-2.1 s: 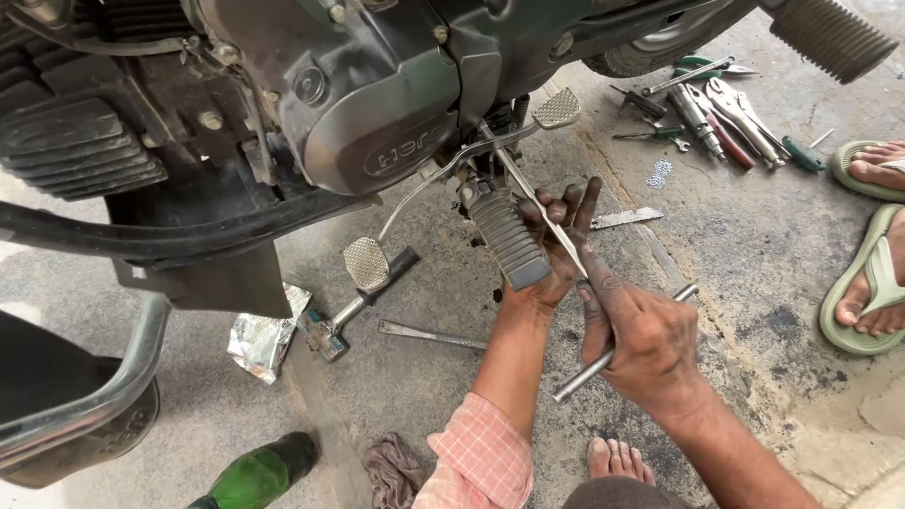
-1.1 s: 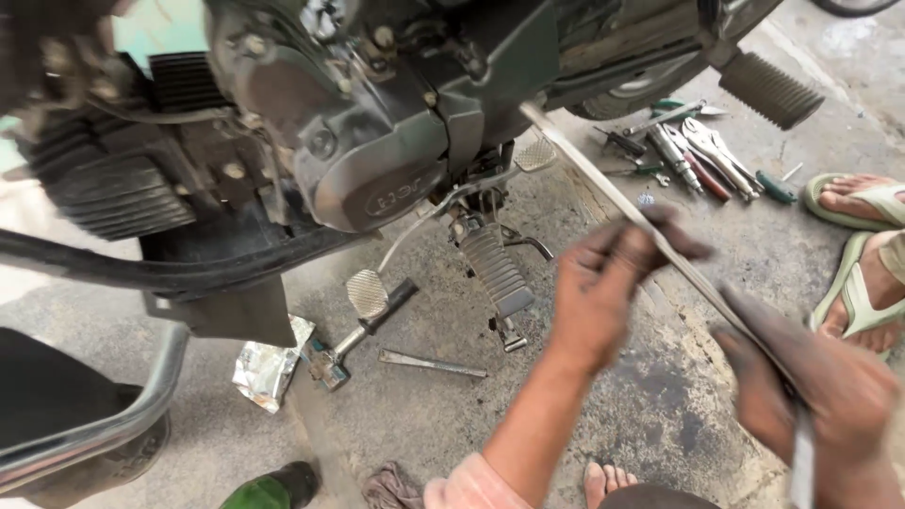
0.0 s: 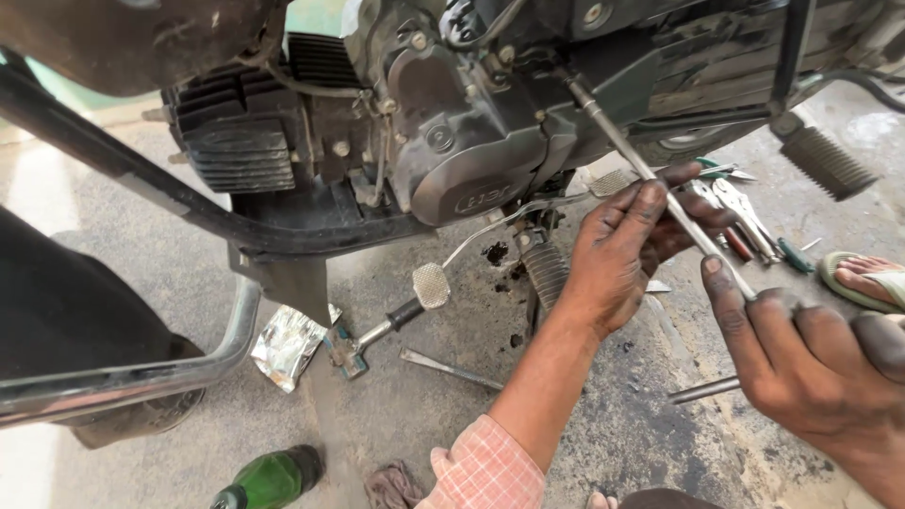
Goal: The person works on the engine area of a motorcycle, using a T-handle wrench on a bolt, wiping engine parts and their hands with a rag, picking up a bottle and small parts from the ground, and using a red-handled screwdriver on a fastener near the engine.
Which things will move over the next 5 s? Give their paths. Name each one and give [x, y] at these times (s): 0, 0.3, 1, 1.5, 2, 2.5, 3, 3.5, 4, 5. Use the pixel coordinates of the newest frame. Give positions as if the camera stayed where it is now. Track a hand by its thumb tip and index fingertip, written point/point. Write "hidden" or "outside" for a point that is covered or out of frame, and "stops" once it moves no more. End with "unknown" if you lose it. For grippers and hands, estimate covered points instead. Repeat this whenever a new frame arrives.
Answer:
steel T-handle wrench: [693, 229] [698, 237] [709, 246] [704, 246] [695, 238] [696, 241] [682, 240] [675, 243] [673, 248] [774, 351]
left hand: [652, 188]/[690, 180] [659, 198]/[690, 186] [663, 175]/[691, 192] [662, 166]/[680, 193] [661, 166]/[675, 180] [656, 163]/[669, 175] [651, 169]/[664, 184] [654, 177]/[658, 194] [651, 181]/[657, 193] [758, 407]/[740, 390]
right hand: [751, 301]/[728, 262] [716, 307]/[721, 248] [810, 432]/[805, 419] [763, 355]/[808, 322] [806, 365]/[847, 323] [800, 404]/[805, 351] [730, 300]/[738, 260] [721, 304]/[723, 269] [722, 309]/[712, 275] [826, 455]/[812, 462]

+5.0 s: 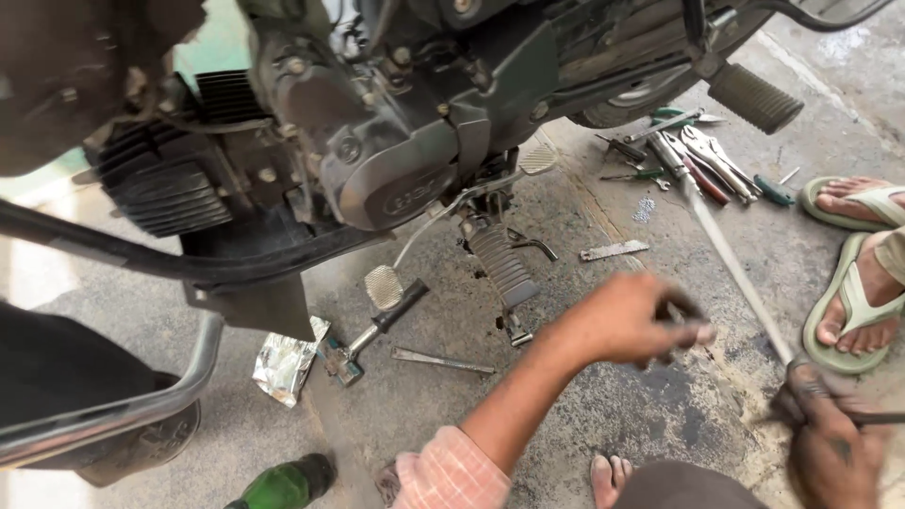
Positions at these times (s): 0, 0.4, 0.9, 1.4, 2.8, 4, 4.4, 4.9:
steel T-handle wrench: [741, 280] [724, 283] [665, 259] [695, 291] stops
dirty pinkish-brown rag: [387, 484] [387, 484] [404, 499] [425, 499] [530, 121] [595, 159] [590, 77] [581, 237]
left hand: [710, 335]/[698, 323] [519, 460]/[520, 442] [406, 454]/[410, 433] [421, 491]/[398, 450] [550, 400]/[560, 400] [542, 312]/[557, 304] [557, 327]/[569, 323] [573, 337]/[589, 335]
right hand: [801, 375]/[789, 383] [727, 341]/[726, 332] [667, 360]/[675, 304] [658, 339]/[649, 319] [547, 167]/[537, 156] [625, 165]/[613, 128] [581, 38]/[599, 3] [600, 210]/[581, 189]

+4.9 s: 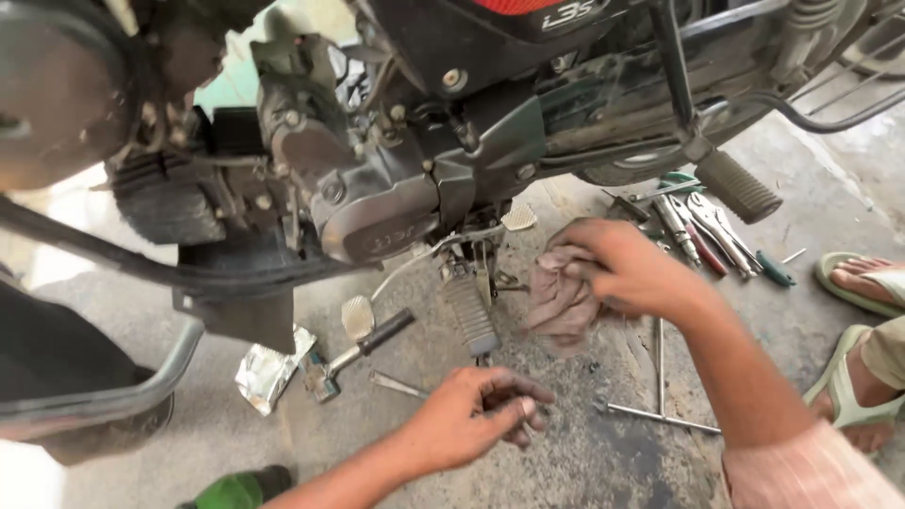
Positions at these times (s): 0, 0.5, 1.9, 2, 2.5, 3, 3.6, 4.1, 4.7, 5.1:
dirty pinkish-brown rag: [564, 294] [559, 352] [526, 196] [507, 250] [608, 242] [503, 250] [562, 225] [497, 153] [514, 139] [540, 191]
left hand: [529, 400]/[548, 399] [423, 278]/[375, 209] [450, 439]/[485, 425] [445, 441]/[482, 421] [448, 446]/[480, 430] [458, 448]/[481, 438] [457, 453]/[478, 447] [463, 448]/[482, 442] stops
right hand: [574, 275]/[559, 253] [573, 340]/[554, 318] [520, 225]/[505, 204] [511, 256]/[505, 233] [620, 221]/[610, 167] [515, 262]/[491, 161] [529, 230]/[540, 164] [452, 156]/[442, 123] [500, 177]/[481, 109] [532, 201]/[504, 163]

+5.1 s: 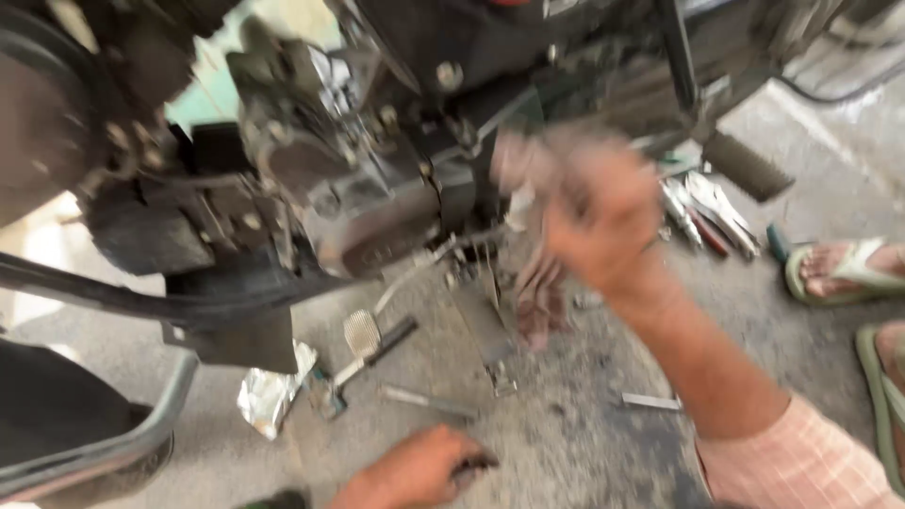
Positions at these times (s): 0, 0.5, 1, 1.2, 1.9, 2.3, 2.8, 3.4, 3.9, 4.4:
dirty pinkish-brown rag: [537, 198] [488, 308] [427, 194] [427, 205] [448, 235] [585, 329] [583, 287] [545, 178] [449, 153] [405, 186]
left hand: [472, 472]/[492, 460] [475, 472]/[492, 460] [469, 484]/[487, 474] [475, 485]/[493, 476] [472, 480]/[489, 471] [474, 506]/[510, 447] [536, 417]/[537, 328] [530, 419]/[551, 387] [543, 429]/[564, 397] [537, 443]/[556, 421]
right hand: [529, 210]/[495, 170] [496, 276]/[462, 262] [465, 199]/[427, 167] [452, 210]/[410, 194] [482, 250]/[440, 226] [613, 307]/[557, 242] [587, 280]/[577, 255] [563, 198]/[532, 185] [472, 173]/[439, 122] [406, 262]/[362, 232]

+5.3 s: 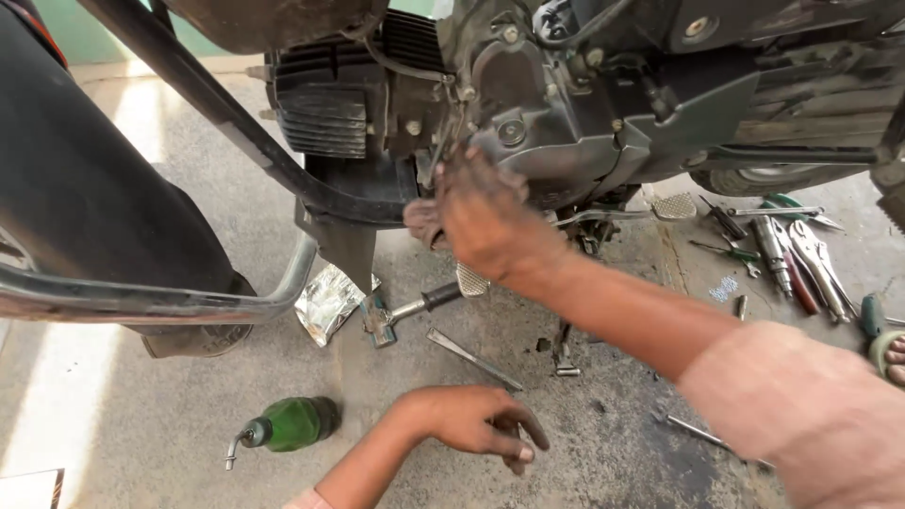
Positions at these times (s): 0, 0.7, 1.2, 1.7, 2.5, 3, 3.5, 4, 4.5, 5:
dirty pinkish-brown rag: [450, 205] [464, 177] [568, 204] [532, 164] [525, 197] [568, 201] [546, 205] [766, 268] [628, 197] [742, 192]
left hand: [529, 459]/[542, 452] [506, 433]/[525, 422] [487, 421]/[505, 399] [497, 421]/[513, 403] [493, 428]/[502, 395] [466, 413]/[476, 387] [465, 429]/[474, 395] [430, 405]/[444, 375] [442, 375]/[451, 362] [422, 371]/[430, 359]
right hand: [456, 212]/[455, 175] [458, 222]/[442, 187] [629, 243]/[595, 217] [554, 232]/[487, 209] [548, 220]/[504, 221] [566, 234]/[531, 224] [562, 244]/[516, 223] [803, 262]/[778, 231] [621, 225]/[597, 193] [735, 231]/[706, 196]

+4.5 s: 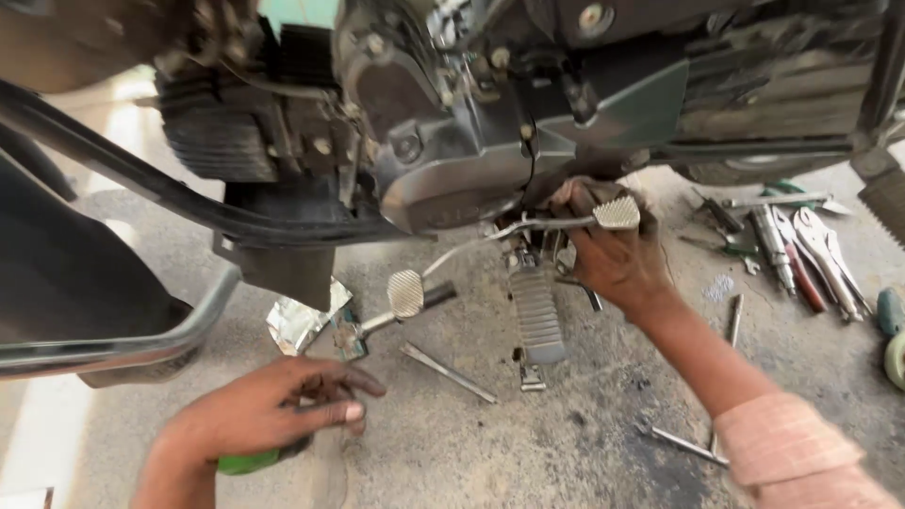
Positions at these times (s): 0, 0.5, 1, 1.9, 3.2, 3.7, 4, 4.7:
dirty pinkish-brown rag: [591, 201] [718, 191] [653, 181] [822, 156] [599, 440] [643, 466] [678, 399] [772, 414]
left hand: [365, 412]/[387, 392] [350, 405]/[369, 387] [353, 403]/[370, 384] [335, 404]/[353, 384] [502, 491]/[542, 449] [613, 441]/[647, 404] [686, 393]/[691, 386] [553, 344]/[537, 337]
right hand: [586, 231]/[555, 198] [712, 235]/[678, 198] [651, 221]/[633, 189] [777, 211]/[813, 194] [647, 384]/[622, 368] [755, 460]/[689, 456] [703, 437]/[709, 372] [782, 409]/[802, 390]

